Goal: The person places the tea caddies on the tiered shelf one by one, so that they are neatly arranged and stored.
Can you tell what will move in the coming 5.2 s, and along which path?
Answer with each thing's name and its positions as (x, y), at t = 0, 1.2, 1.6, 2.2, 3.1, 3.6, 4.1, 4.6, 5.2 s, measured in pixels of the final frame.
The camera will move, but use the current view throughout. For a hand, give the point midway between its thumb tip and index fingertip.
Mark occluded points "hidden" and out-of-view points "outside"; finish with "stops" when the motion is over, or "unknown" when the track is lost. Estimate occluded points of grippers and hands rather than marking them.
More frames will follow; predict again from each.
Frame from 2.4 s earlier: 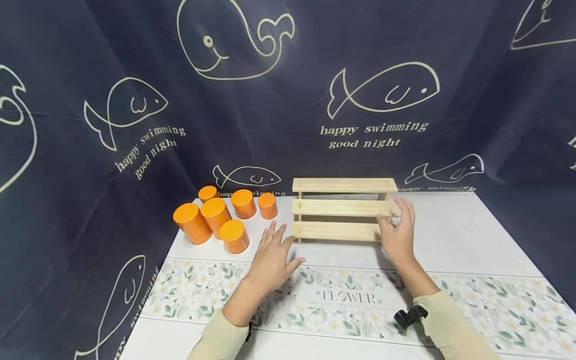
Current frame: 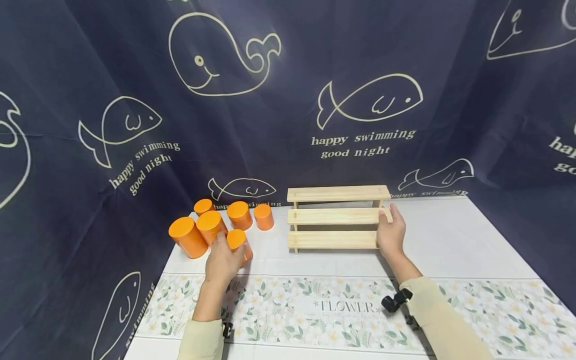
wide orange tea caddy: (239, 245) (259, 222) (265, 216) (279, 207) (293, 197) (299, 191) (304, 188) (305, 185) (306, 183)
left hand: (238, 239) (260, 215) (267, 208) (282, 200) (296, 189) (304, 185) stops

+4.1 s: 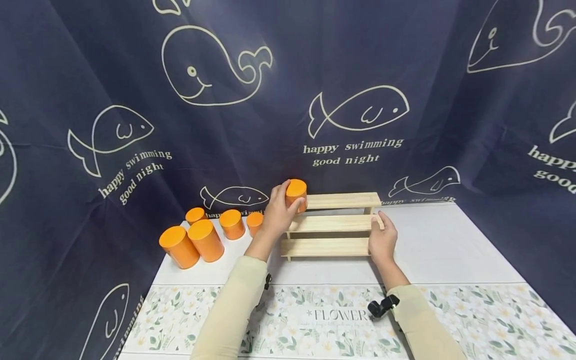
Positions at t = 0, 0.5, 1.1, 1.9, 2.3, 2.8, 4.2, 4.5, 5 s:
left hand: (302, 189) (301, 190) (301, 191) (301, 191) (298, 192) (299, 193) (296, 199) (290, 203) (279, 206)

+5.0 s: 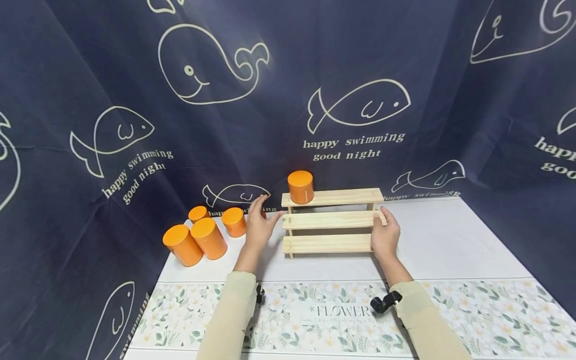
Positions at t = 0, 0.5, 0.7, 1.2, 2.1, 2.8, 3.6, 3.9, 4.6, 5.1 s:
small orange tea caddy: (258, 220) (259, 219) (259, 220) (259, 220) (264, 216) (272, 211) (280, 208) (284, 209) (298, 211) (308, 211)
left hand: (280, 204) (267, 212) (263, 215) (262, 217) (267, 208) (277, 202) (285, 201) (290, 201) (304, 203) (315, 205)

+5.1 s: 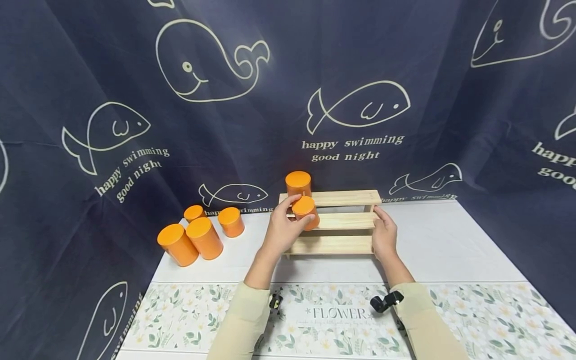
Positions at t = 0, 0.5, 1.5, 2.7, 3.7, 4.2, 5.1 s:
small orange tea caddy: (306, 212) (317, 210) (328, 205) (330, 196) (330, 188) stops
left hand: (313, 206) (325, 205) (338, 203) (338, 192) (337, 185) (338, 186) (333, 183)

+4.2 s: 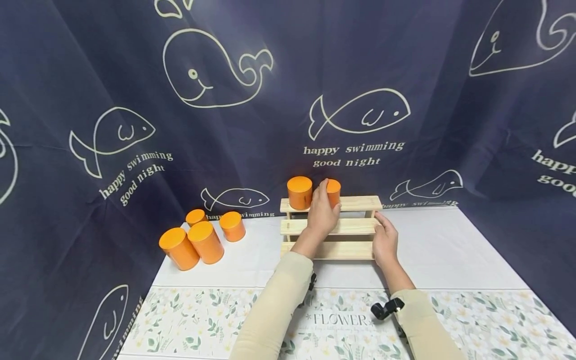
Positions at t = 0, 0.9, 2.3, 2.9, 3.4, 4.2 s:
left hand: (339, 191) (334, 188) (334, 201) (330, 207) (325, 214) (307, 215)

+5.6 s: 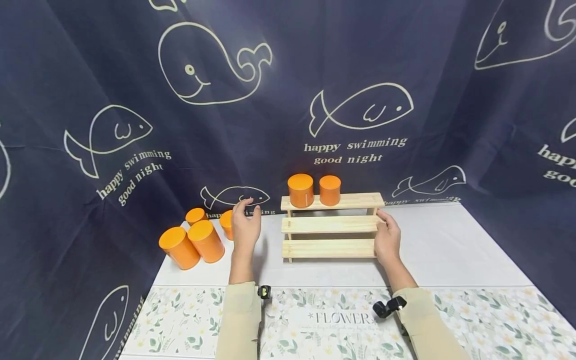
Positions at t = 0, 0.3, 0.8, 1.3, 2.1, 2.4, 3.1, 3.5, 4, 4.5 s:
medium orange tea caddy: (229, 224) (229, 224) (229, 224) (235, 221) (242, 224) (245, 222) (247, 216) (244, 217) (253, 215) (256, 211)
left hand: (260, 204) (253, 206) (247, 210) (236, 215) (241, 217) (243, 214) (239, 207) (236, 209) (246, 201) (251, 198)

